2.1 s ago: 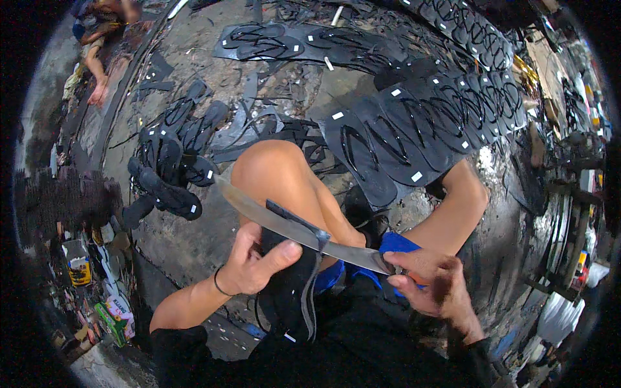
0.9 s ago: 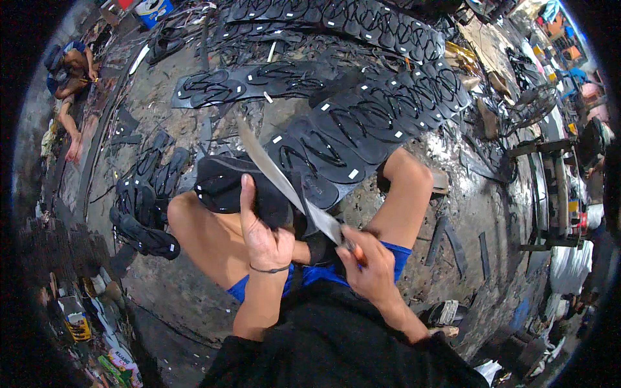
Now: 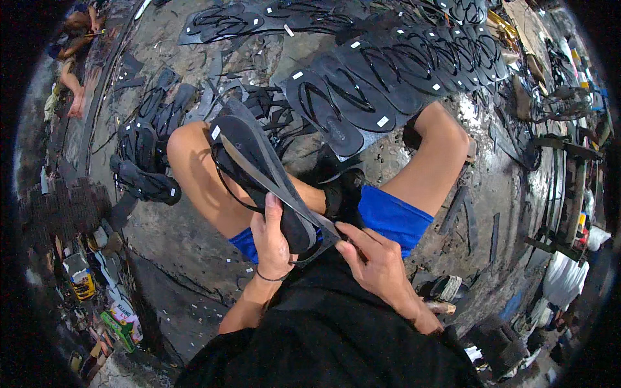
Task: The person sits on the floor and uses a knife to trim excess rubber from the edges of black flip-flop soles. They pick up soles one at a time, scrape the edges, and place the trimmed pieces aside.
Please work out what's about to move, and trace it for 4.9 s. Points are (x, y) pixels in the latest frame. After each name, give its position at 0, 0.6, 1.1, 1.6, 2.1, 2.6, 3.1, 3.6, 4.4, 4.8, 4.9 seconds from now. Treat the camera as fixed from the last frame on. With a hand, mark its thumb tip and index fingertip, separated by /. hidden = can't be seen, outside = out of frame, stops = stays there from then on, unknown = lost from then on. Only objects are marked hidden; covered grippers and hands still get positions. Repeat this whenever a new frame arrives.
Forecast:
long knife with orange handle: (291, 202) (273, 104) (265, 145) (292, 222) (271, 186) (234, 154) (313, 76) (333, 199) (269, 190) (231, 136) (224, 129)
black flip-flop: (258, 179) (269, 196) (284, 198) (235, 215) (261, 218) (276, 230) (262, 136) (265, 167) (252, 188) stops
left hand: (262, 194)/(289, 198) (290, 244)/(297, 241) (243, 187)/(244, 156) (192, 154)/(200, 143) (246, 182)/(233, 151) (297, 203)/(292, 153) (261, 153)/(272, 129) (261, 186)/(265, 171) (251, 207)/(267, 198) (241, 206)/(266, 204) (238, 207)/(262, 202)
right hand: (341, 244)/(342, 224) (284, 110)/(290, 115) (304, 196)/(319, 179) (349, 266)/(349, 245) (343, 227)/(345, 197) (312, 156)/(288, 129) (359, 174)/(356, 135) (370, 248)/(377, 228) (321, 221)/(319, 204) (272, 167)/(274, 145) (262, 156)/(264, 137)

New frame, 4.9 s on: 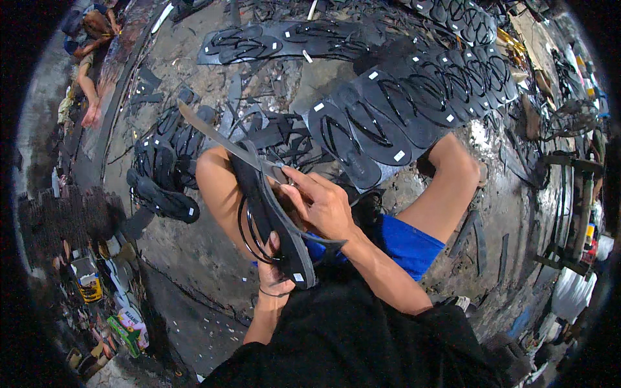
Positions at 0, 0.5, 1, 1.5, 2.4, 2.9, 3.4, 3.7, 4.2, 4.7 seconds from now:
long knife with orange handle: (250, 159) (352, 149) (409, 173) (340, 164) (327, 153) (326, 139) (320, 128) (320, 138) (320, 161) (290, 217)
black flip-flop: (272, 215) (132, 193) hidden hidden hidden hidden hidden hidden hidden hidden
black flip-flop: (343, 144) (343, 144) (340, 112) (308, 118) (305, 135) (299, 138) (301, 141) (291, 154) (267, 179) (268, 196)
rubber sheet of attached flip-flops: (417, 102) (417, 102) (427, 83) (403, 93) (399, 102) (403, 104) (406, 102) (418, 99) stops
left hand: (260, 232)/(284, 229) (176, 207)/(188, 171) (356, 128)/(355, 120) (303, 126)/(313, 130) (311, 149)/(324, 155) (312, 150)/(326, 154) (311, 147)/(325, 152) (302, 190)/(313, 182) (280, 208)/(295, 204) (304, 242)/(283, 218)
right hand: (287, 188)/(289, 169) (353, 164)/(354, 151) (397, 233)/(400, 215) (358, 228)/(368, 216) (337, 196)/(349, 183) (326, 185)/(333, 164) (327, 149)/(333, 134) (300, 123)/(307, 118) (360, 217)/(357, 192) (335, 252)/(333, 229)

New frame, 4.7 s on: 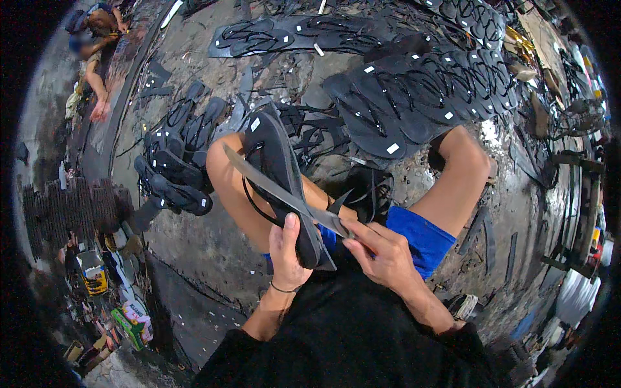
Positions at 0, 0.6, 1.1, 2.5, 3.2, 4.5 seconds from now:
long knife with orange handle: (303, 208) (312, 122) (317, 231) (384, 205) (327, 195) (332, 211)
black flip-flop: (281, 184) (308, 223) (273, 234) (318, 149) (302, 203) (316, 250)
left hand: (316, 233)/(296, 209) (275, 199)/(300, 188) (243, 188)/(239, 166) (339, 160)/(346, 154) (331, 249)/(329, 219) (335, 237)/(343, 218)
right hand: (348, 243)/(346, 220) (329, 190)/(338, 181) (364, 273)/(363, 254) (409, 263)/(415, 247) (365, 232)/(365, 213) (410, 239)/(405, 215)

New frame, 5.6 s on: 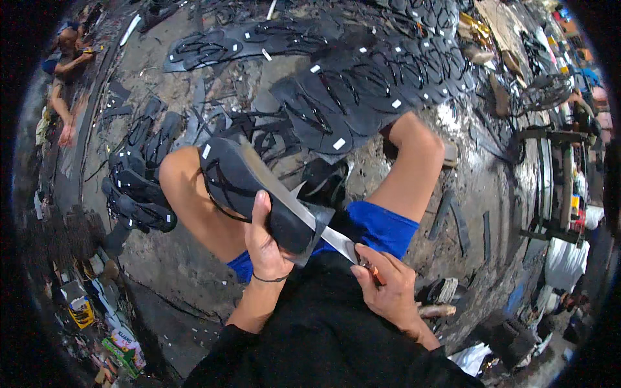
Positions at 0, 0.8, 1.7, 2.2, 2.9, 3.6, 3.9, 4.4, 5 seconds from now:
long knife with orange handle: (312, 221) (352, 151) (309, 146) (296, 137) (285, 129) (274, 122) (266, 117) (246, 104) (334, 117)
black flip-flop: (257, 196) (166, 194) hidden hidden hidden hidden hidden hidden hidden
black flip-flop: (312, 116) (312, 116) (253, 108) (258, 126) (267, 133) (266, 134) (242, 146) (224, 194) (193, 230)
rubber sheet of attached flip-flops: (376, 83) (376, 83) (357, 73) (349, 80) (355, 83) (343, 85) (371, 86) stops
left hand: (252, 197)/(273, 188) (177, 215)/(198, 178) (261, 118)/(267, 116) (270, 142)/(274, 140) (269, 151)/(275, 146) (277, 151)/(285, 145) (261, 211)/(237, 184) (225, 224)/(198, 197) (150, 225)/(135, 199)
right hand: (353, 268)/(361, 246) (352, 217)/(351, 199) (333, 209)/(340, 195) (321, 187)/(334, 176) (304, 157)/(297, 146) (285, 158)/(288, 152) (253, 119)/(256, 127) (279, 198)/(284, 173) (356, 179)/(356, 157)

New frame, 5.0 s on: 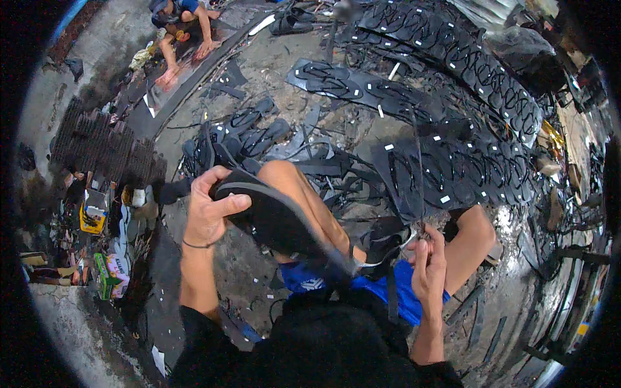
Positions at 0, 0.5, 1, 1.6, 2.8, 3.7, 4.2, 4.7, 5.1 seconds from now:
long knife with orange handle: (422, 189) (343, 250) (339, 227) (385, 147) (355, 225) (322, 202) (352, 152) (343, 252) (347, 227)
black flip-flop: (281, 225) (304, 244) (329, 249) (368, 194) (322, 220) (315, 222) (329, 253) (309, 257) (323, 253)
left hand: (254, 202)/(248, 176) (298, 192)/(295, 181) (337, 224)/(333, 208) (347, 248)/(351, 212) (327, 243)/(333, 228) (302, 242)/(323, 244) (329, 228)/(331, 214) (303, 209)/(314, 206) (335, 229)/(338, 222)
right hand: (419, 244)/(426, 227) (381, 295)/(383, 279) (383, 268)/(390, 249) (406, 222)/(398, 192) (379, 278)/(387, 263) (344, 237)/(350, 218) (363, 214)/(368, 195) (376, 285)/(386, 269) (399, 266)/(404, 244)

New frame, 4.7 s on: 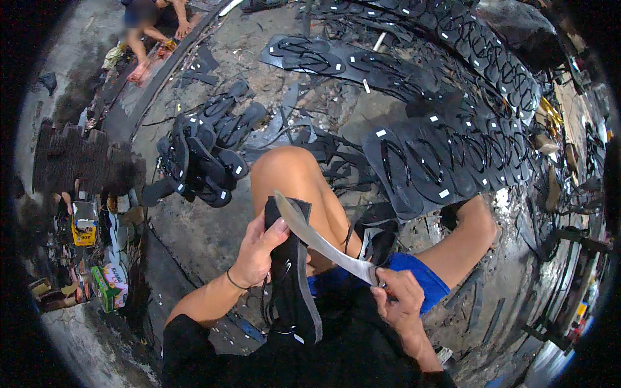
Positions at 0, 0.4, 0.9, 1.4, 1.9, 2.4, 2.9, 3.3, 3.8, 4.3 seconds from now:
long knife with orange handle: (332, 254) (333, 237) (395, 178) (378, 243) (345, 260) (507, 256) (453, 235) (479, 224) (472, 228) (469, 229)
black flip-flop: (293, 272) (308, 271) (307, 249) (318, 200) (307, 227) (283, 63) hidden hidden hidden hidden
rubber sheet of attached flip-flops: (451, 157) (451, 157) (451, 157) (451, 157) (451, 157) (451, 157) (479, 146) (480, 147) (462, 140) (477, 144)
left hand: (281, 219)/(295, 211) (318, 245)/(322, 229) (277, 210)/(307, 190) (332, 199)/(341, 187) (327, 252)/(333, 235) (282, 149)/(306, 120) (378, 158)/(383, 163) (385, 158)/(387, 161) (352, 174)/(335, 165) (387, 161)/(390, 159)
right hand: (370, 287)/(379, 271) (394, 280)/(400, 255) (424, 191)/(414, 174) (397, 295)/(405, 280) (376, 298)/(381, 283) (495, 264)/(486, 255) (447, 253)/(444, 254) (456, 248)/(470, 239) (452, 242)/(458, 246) (436, 250)/(457, 239)

